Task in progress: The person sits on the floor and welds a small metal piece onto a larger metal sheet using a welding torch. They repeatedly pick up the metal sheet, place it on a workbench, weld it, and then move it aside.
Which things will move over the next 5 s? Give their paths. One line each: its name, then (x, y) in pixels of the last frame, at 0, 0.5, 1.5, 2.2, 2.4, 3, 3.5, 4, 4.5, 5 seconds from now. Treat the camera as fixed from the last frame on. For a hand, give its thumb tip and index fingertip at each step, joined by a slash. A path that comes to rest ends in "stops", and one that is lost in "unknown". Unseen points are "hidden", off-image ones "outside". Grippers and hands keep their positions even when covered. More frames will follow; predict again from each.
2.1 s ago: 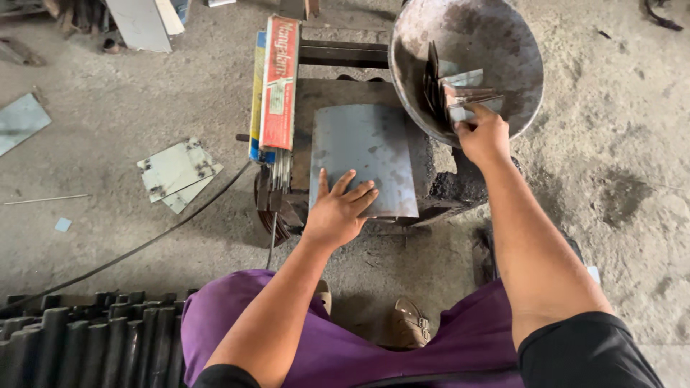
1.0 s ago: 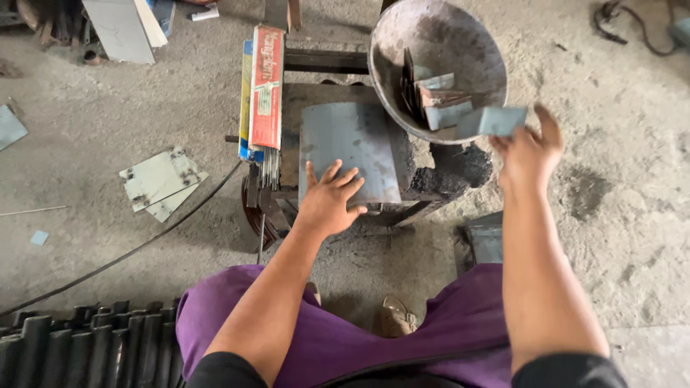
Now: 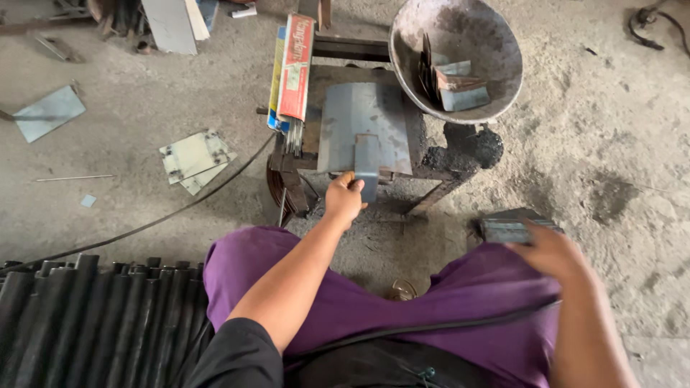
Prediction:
black welding electrode holder: hidden hidden (500, 152) (438, 162) (429, 165) (409, 166) (406, 165) (404, 170) stops
right hand: (506, 234)/(525, 212) (539, 269)/(533, 265) (520, 154)/(507, 152) (421, 180)/(439, 158) (410, 188)/(434, 160) (393, 194)/(419, 163) (390, 191)/(416, 163) stops

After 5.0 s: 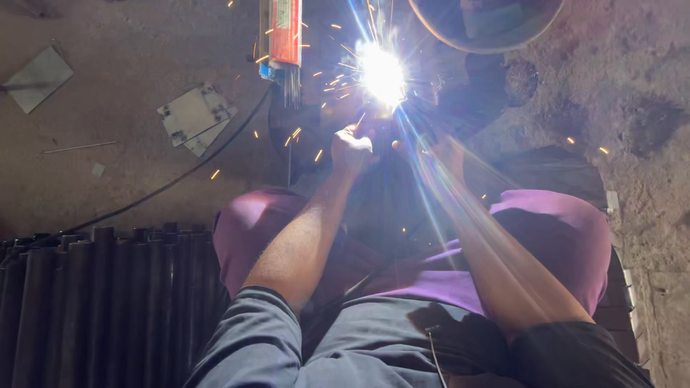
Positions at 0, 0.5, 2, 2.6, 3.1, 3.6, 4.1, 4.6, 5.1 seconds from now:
black welding electrode holder: (415, 121) (415, 121) hidden (449, 107) (371, 166) (379, 155) (378, 156) (377, 154) (379, 168)
left hand: (368, 139)/(368, 128) (368, 140)/(365, 126) (371, 131)/(366, 126) (384, 151)/(379, 161) (397, 156)/(388, 164) (402, 160)/(395, 160) (393, 160)/(396, 156) (378, 149)/(388, 148) (386, 155)/(391, 152)
right hand: (402, 150)/(427, 114) (405, 139)/(417, 110) (400, 144)/(431, 109) (452, 120)/(451, 92) (381, 198)/(370, 172) (385, 187)/(375, 160) (383, 183)/(374, 158) (385, 183)/(378, 161) (383, 185)/(376, 166)

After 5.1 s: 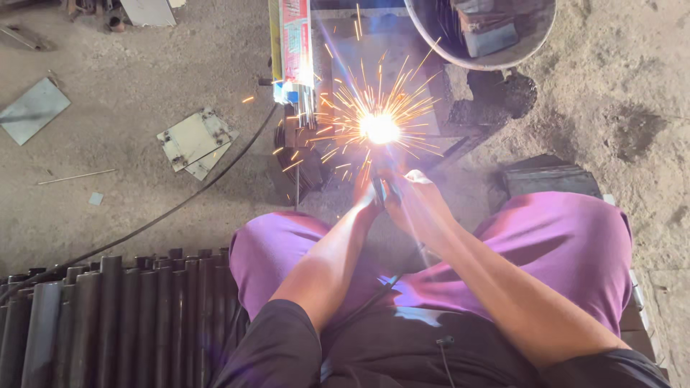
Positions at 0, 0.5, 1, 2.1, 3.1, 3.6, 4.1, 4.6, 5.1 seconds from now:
black welding electrode holder: (384, 178) (382, 180) (383, 181) (534, 136) (530, 165) (532, 172) (545, 157) (527, 159) (524, 164)
long welding rod: hidden hidden hidden hidden (226, 283) (407, 243) (449, 197) (457, 185) (443, 189)
left hand: (387, 166)/(390, 164) (386, 170)/(394, 169) (389, 176)/(391, 177) (296, 127)/(291, 137) (176, 255)/(175, 251) (422, 228)/(425, 228) (462, 189)/(465, 179) (458, 192)/(466, 174) (447, 193)/(458, 177)
right hand: (389, 195)/(381, 176) (386, 192)/(381, 176) (390, 193)/(383, 175) (506, 167)/(525, 129) (513, 172)/(535, 150) (515, 179)/(542, 153) (533, 171)/(551, 154) (519, 175)/(520, 169) (512, 181)/(516, 167)

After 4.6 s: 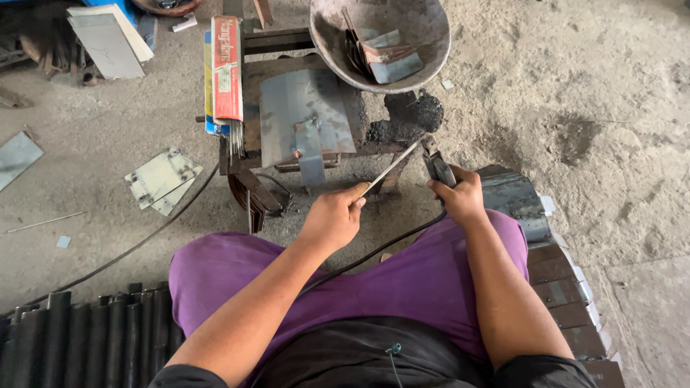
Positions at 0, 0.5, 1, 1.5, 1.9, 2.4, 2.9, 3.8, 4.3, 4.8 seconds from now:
black welding electrode holder: (438, 167) (436, 171) (413, 193) (414, 199) (361, 230) (382, 222) (374, 224) (420, 213) (424, 210) (427, 204)
long welding rod: (361, 194) (352, 200) (332, 155) (344, 143) (304, 175) (322, 172) (315, 172) (353, 160) (358, 158) (362, 155)
left hand: (362, 201)/(369, 184) (355, 203)/(365, 188) (279, 167)/(271, 166) (275, 164)/(262, 170) (318, 191)/(302, 202) (319, 187)/(301, 199) (318, 187)/(299, 197) (317, 185)/(298, 194) (318, 186)/(297, 194) (318, 184)/(297, 188)
right hand: (432, 182)/(435, 177) (427, 188)/(432, 176) (414, 198)/(408, 175) (386, 225)/(416, 179) (354, 248)/(360, 205) (363, 244)/(382, 193) (362, 250)/(377, 203) (390, 234)/(412, 195) (395, 227)/(418, 192) (401, 225)/(418, 196)

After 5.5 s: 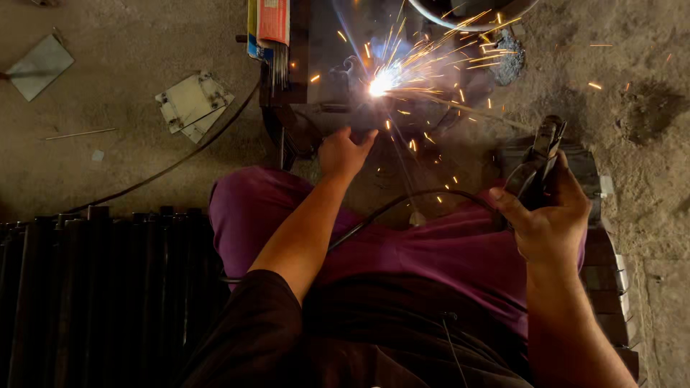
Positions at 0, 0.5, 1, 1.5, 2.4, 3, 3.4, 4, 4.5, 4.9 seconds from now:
black welding electrode holder: (535, 170) (539, 166) (541, 166) (543, 161) (543, 160) (544, 151) (355, 198) (282, 170) (275, 169) (274, 164)
long welding rod: (464, 108) (472, 105) (473, 104) (474, 103) (475, 102) (504, 60) (333, 101) (270, 97) (264, 102) (264, 97)
left hand: (375, 134)/(351, 138) (376, 133)/(351, 144) (377, 135)/(353, 122) (377, 131)/(353, 138) (377, 131)/(350, 136) (376, 133)/(355, 146) (377, 143)/(365, 150) (380, 107)/(385, 110) unknown
right hand: (492, 191)/(521, 168) (502, 181)/(532, 160) (506, 186)/(530, 152) (513, 181)/(534, 153) (511, 179)/(537, 143) (520, 163)/(537, 141) (351, 214)/(366, 159) (279, 188)/(280, 135) (275, 186)/(274, 135) (275, 182)/(274, 130)

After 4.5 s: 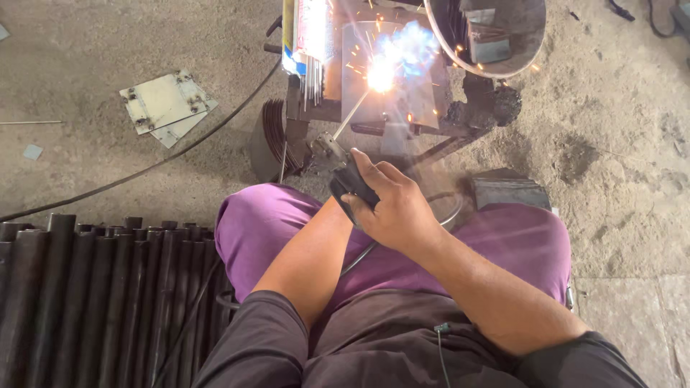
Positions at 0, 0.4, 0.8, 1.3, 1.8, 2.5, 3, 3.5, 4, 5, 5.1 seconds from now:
black welding electrode holder: (350, 181) (349, 176) (351, 173) (351, 169) (354, 166) (363, 168) (358, 191) (354, 188) (356, 187) (362, 183) (362, 182)
long welding rod: (351, 113) (352, 109) (350, 113) (353, 112) (355, 109) (364, 96) (359, 123) (351, 131) (354, 125) (360, 125) (362, 122)
right hand: (346, 199)/(355, 147) (346, 194)/(355, 142) (348, 195)/(356, 144) (352, 191)/(360, 142) (354, 189)/(363, 136) (358, 187)/(370, 133) (353, 209)/(363, 156) (351, 208)/(358, 156) (352, 205)/(361, 154) (359, 203)/(369, 152) (359, 203)/(369, 151)

